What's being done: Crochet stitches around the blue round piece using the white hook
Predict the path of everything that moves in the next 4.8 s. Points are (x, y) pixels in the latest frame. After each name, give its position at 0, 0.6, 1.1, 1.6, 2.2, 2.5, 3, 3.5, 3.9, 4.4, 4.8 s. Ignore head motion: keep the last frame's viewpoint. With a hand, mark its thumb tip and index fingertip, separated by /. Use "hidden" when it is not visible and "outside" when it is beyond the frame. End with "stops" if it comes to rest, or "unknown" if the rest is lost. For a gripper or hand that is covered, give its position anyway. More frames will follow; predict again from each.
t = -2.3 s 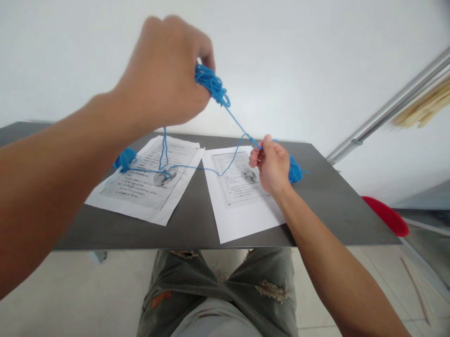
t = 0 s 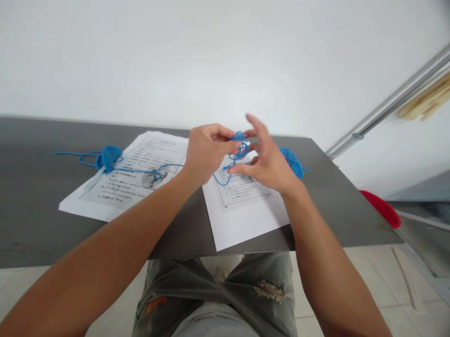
loose blue yarn bundle: (239, 144) (267, 140) (285, 138) (298, 150) (236, 171) (232, 148) (204, 182) (155, 127) (130, 69) (226, 121) (270, 142)
left hand: (244, 144)/(237, 141) (243, 172)/(231, 168) (236, 155)/(225, 168) (208, 128)/(208, 143) (239, 144)/(234, 166) (220, 188)/(227, 191) (224, 175)/(232, 139) (191, 111)/(187, 101) (157, 43)/(154, 26) (251, 86)/(246, 80) (270, 110)/(270, 111)
right hand: (233, 166)/(245, 124) (259, 128)/(265, 134) (281, 128)/(283, 128) (299, 114)/(297, 148) (223, 171)/(224, 152) (250, 164)/(248, 136) (268, 123)/(239, 133) (267, 199)/(253, 190) (244, 176)/(238, 163) (260, 141)/(260, 115) (271, 139)/(280, 127)

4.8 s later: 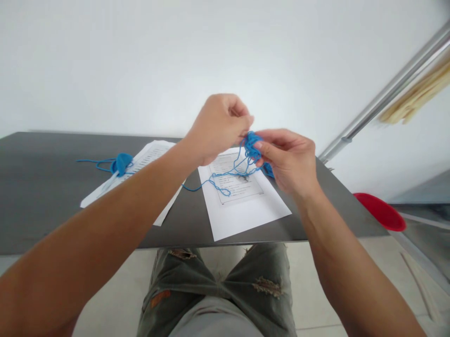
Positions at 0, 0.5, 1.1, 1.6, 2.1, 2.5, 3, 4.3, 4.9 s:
loose blue yarn bundle: (252, 146) (309, 111) (292, 136) (220, 192) (202, 179) (235, 141) (391, 67) (200, 183) (230, 121)
left hand: (251, 121)/(250, 122) (238, 187)/(228, 178) (229, 164)/(227, 167) (235, 181)/(233, 185) (221, 211)/(222, 214) (220, 206)/(214, 210) (204, 163)/(201, 168) (217, 205)/(213, 213) (215, 205)/(209, 211)
right hand: (251, 143)/(259, 134) (310, 108)/(317, 105) (291, 133)/(298, 130) (218, 194)/(219, 195) (208, 189)/(196, 156) (229, 140)/(231, 142) (382, 66)/(410, 60) (218, 168)/(213, 160) (226, 128)/(232, 129)

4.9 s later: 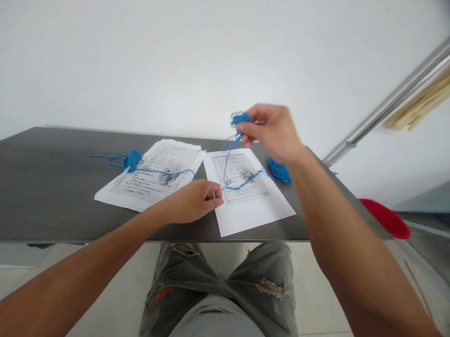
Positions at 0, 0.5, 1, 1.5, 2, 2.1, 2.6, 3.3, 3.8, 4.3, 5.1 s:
loose blue yarn bundle: (241, 121) (375, 70) (224, 178) (212, 185) (242, 120) (285, 83) (237, 190) (213, 180) (251, 111) (363, 63) (217, 188)
left hand: (222, 202)/(216, 207) (209, 169)/(208, 169) (225, 165)/(231, 154) (224, 212)/(228, 215) (214, 210)/(217, 212) (213, 205)/(216, 205) (219, 162)/(223, 153) (224, 221)/(226, 226) (219, 215)/(219, 218) (216, 170)/(217, 169) (224, 224)/(224, 227)
right hand: (236, 128)/(242, 129) (347, 82)/(374, 80) (221, 185)/(221, 184) (213, 174)/(208, 162) (234, 123)/(240, 126) (270, 88)/(283, 90) (231, 193)/(235, 188) (217, 175)/(214, 160) (242, 114)/(246, 115) (347, 64)/(374, 60) (220, 177)/(217, 165)

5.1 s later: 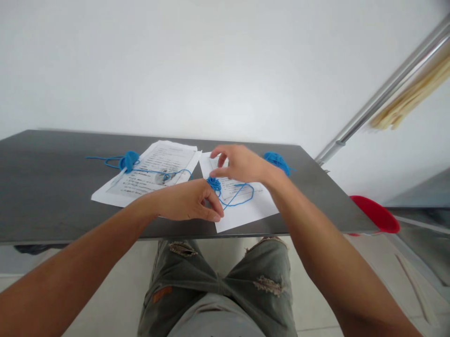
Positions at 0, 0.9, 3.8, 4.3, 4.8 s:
loose blue yarn bundle: (214, 185) (365, 62) hidden (295, 166) (291, 164)
left hand: (220, 219)/(221, 223) (206, 162)/(207, 165) (186, 166)/(182, 169) (190, 168)/(188, 170) (123, 148)/(114, 144)
right hand: (216, 175)/(213, 164) (359, 57)/(382, 52) unknown

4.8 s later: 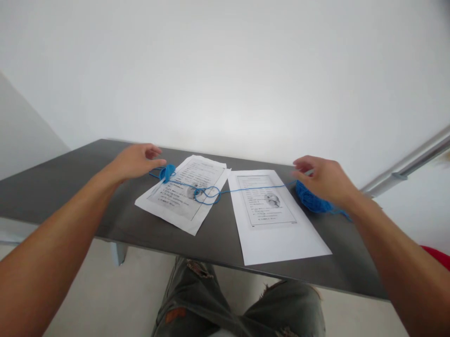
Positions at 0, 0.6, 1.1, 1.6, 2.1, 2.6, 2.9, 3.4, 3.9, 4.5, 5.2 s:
blue round crochet piece: (167, 172) (172, 166) (229, 161) (244, 175) (250, 181) (252, 185) (254, 187) (250, 189) (248, 189) (247, 195) (245, 199)
white crochet hook: hidden hidden hidden (245, 175) (263, 169) (264, 169) (266, 175) (265, 181) (268, 181) (270, 181) (268, 185)
orange stitch marker: hidden hidden hidden hidden (252, 176) (252, 176) (252, 176) (244, 183) (243, 181) (247, 185) (246, 186)
left hand: (168, 162)/(161, 157) (178, 176)/(172, 172) (249, 167)/(231, 171) (244, 177)/(243, 182) (245, 188)/(240, 172) (245, 191)/(248, 179) (245, 187)/(245, 178) (247, 184)/(247, 187) (243, 182)/(245, 182) (242, 183)/(246, 188) (241, 184)/(244, 191)
right hand: (294, 173)/(293, 168) (241, 188)/(239, 192) (235, 191)/(228, 190) (245, 189)/(248, 194) (259, 174)/(253, 168) (254, 174)/(252, 168) (255, 180)/(251, 170) (252, 184)/(248, 175) (251, 182)/(248, 179) (250, 183)/(248, 184) (245, 185)/(246, 187)

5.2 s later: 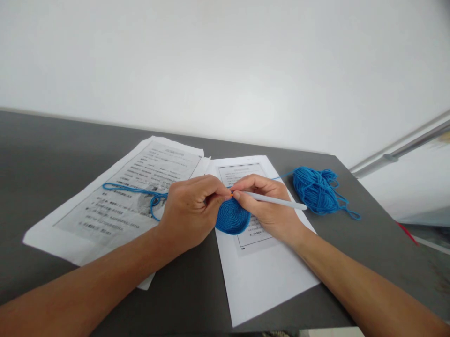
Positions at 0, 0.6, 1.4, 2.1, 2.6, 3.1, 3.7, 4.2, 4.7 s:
blue round crochet piece: (232, 216) (231, 213) (233, 211) (233, 208) (230, 203) (229, 200) (225, 201) (229, 203) (226, 205)
white crochet hook: (272, 200) (271, 207) (274, 209) (265, 211) (267, 209) (257, 215) stops
orange stitch marker: (231, 193) (231, 189) (233, 189) (234, 188) hidden hidden (230, 181) (228, 184) (233, 185)
left hand: (224, 191)/(229, 203) (226, 188)/(228, 194) (230, 192)/(229, 192) (225, 185)/(231, 188) (228, 180)/(226, 182) (230, 178)/(231, 182) (227, 180)/(229, 183) (223, 186)/(229, 183) (232, 186)/(229, 187)

